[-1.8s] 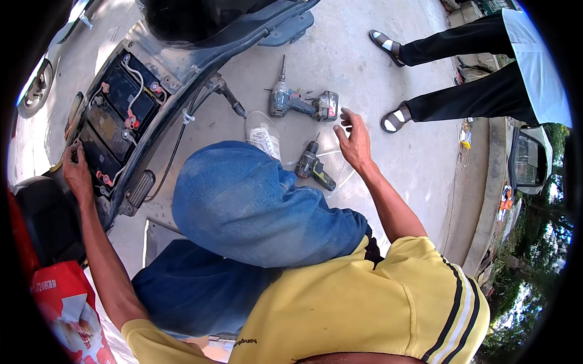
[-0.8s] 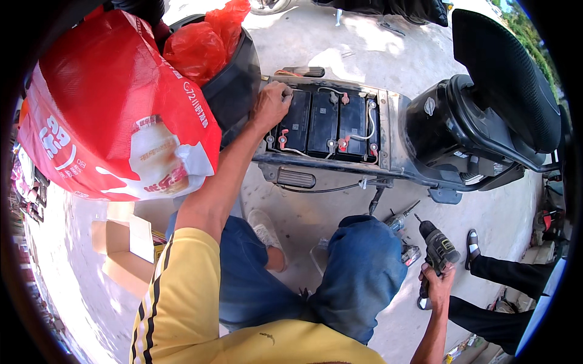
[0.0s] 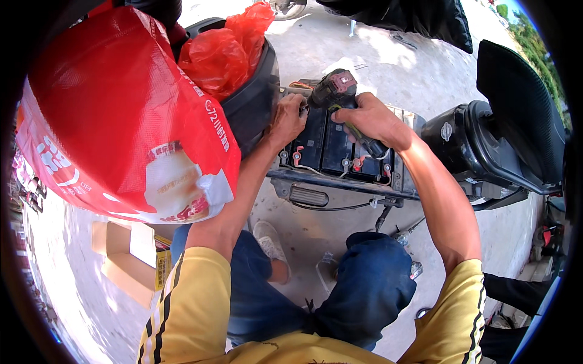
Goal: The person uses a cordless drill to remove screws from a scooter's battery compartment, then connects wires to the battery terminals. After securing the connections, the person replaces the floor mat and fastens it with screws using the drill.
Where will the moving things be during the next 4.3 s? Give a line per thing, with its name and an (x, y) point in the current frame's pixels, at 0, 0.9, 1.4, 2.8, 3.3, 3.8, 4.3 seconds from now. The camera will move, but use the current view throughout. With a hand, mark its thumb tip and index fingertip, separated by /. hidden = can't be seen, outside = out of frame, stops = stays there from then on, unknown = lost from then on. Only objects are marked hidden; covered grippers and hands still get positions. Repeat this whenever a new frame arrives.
black and green cordless drill: (341, 100) (332, 97) (327, 95) (321, 88) (315, 89) (314, 81) (312, 82)
right hand: (334, 116)/(341, 122) (329, 113)/(337, 123) (324, 111)/(337, 116) (323, 107)/(332, 116) (319, 108)/(330, 114) (325, 104)/(330, 105) (334, 105)/(336, 105)

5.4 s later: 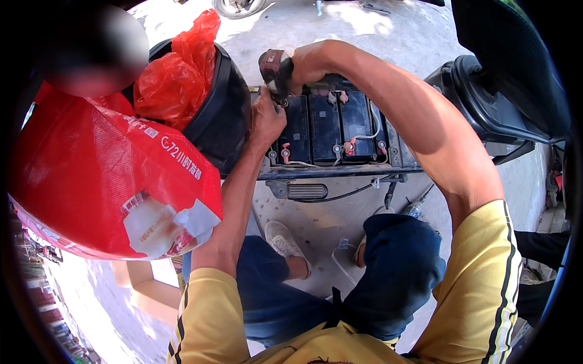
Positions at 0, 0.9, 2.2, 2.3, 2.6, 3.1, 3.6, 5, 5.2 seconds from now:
right hand: (298, 92)/(303, 89) (293, 93)/(301, 88) (300, 96)/(305, 91) (301, 96)/(306, 91) (305, 96)/(307, 91) (309, 91)/(309, 89) (310, 99)/(313, 96) (304, 99)/(316, 96) (305, 100)/(315, 93)

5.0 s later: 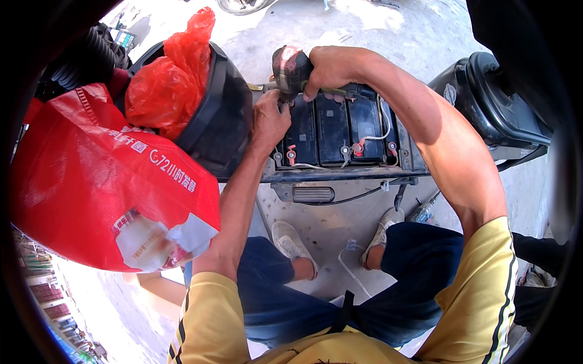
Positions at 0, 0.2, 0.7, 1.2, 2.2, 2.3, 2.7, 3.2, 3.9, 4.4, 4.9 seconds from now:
black and green cordless drill: (295, 74) (290, 75) (281, 73) (286, 72) (294, 75) (291, 76) (282, 71) (303, 69) (406, 98) (497, 228) (456, 269)
right hand: (309, 98)/(322, 94) (310, 98)/(321, 91) (300, 97)/(311, 83) (304, 90)/(315, 80) (313, 96)/(324, 83) (313, 98)/(321, 85) (309, 91)/(307, 85) (308, 90)/(315, 86) (409, 140)/(416, 122) (480, 249)/(492, 228) (443, 278)/(448, 273)

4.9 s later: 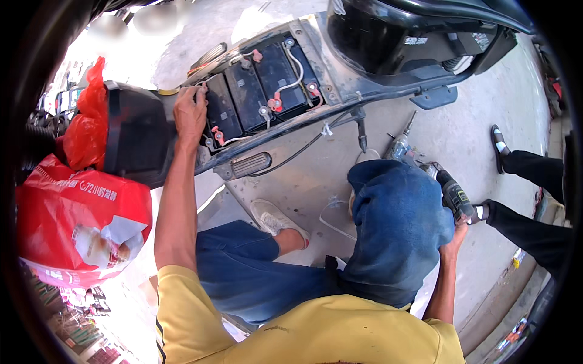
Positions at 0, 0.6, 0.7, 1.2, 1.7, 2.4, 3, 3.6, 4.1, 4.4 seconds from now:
black and green cordless drill: (455, 197) (410, 217) (408, 215) hidden hidden hidden hidden hidden hidden hidden
right hand: (441, 211)/(446, 204) (400, 229)/(416, 222) (397, 230)/(414, 221) (406, 208)/(415, 202) (414, 114)/(411, 101) (210, 90)/(207, 86) stops

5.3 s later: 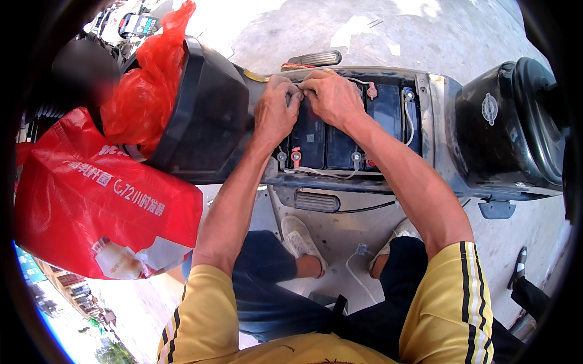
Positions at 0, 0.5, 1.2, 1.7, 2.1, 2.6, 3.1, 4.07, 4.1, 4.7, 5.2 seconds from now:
long screwdriver bit with socket adapter: hidden hidden hidden hidden hidden hidden hidden (456, 207) (454, 207) (459, 210) (473, 220)
left hand: (295, 95)/(294, 96) (296, 93)/(294, 96) (300, 94)/(293, 93) (299, 90)/(295, 88) (296, 94)/(293, 95) (294, 90)/(293, 93) (296, 95)/(295, 91) (282, 88)/(281, 87) (282, 88)/(280, 87) (284, 89)/(283, 88) (301, 96)/(296, 89)
right hand: (309, 92)/(305, 88) (308, 92)/(305, 89) (309, 91)/(307, 88) (311, 88)/(308, 87) (309, 90)/(306, 86) (309, 91)/(306, 87) (310, 90)/(306, 85) (452, 206)/(450, 214) (450, 204)/(447, 213) (457, 206)/(455, 211) (470, 221)/(468, 220)

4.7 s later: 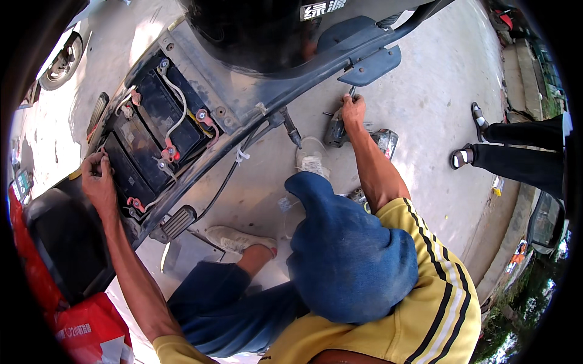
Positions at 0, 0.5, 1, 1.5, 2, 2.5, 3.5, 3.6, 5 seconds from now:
long screwdriver bit with socket adapter: (352, 93) (374, 91) (227, 114) (79, 146) (80, 157) (80, 160) (74, 160) (73, 160) (66, 167)
left hand: (103, 155)/(103, 154) (111, 151)/(105, 149) (95, 158)/(93, 150) (99, 153)/(97, 145) (98, 154)/(96, 150) (100, 152)/(99, 150) (100, 152)/(98, 149) (101, 153)/(98, 150) (83, 138)/(86, 138)
right hand: (346, 92)/(348, 97) (371, 93)/(370, 94) (211, 140)/(218, 99) (78, 159)/(82, 140) (85, 160)/(79, 151) (85, 164)/(78, 153) (83, 165)/(77, 150) (82, 165)/(76, 151) (76, 172)/(74, 162)

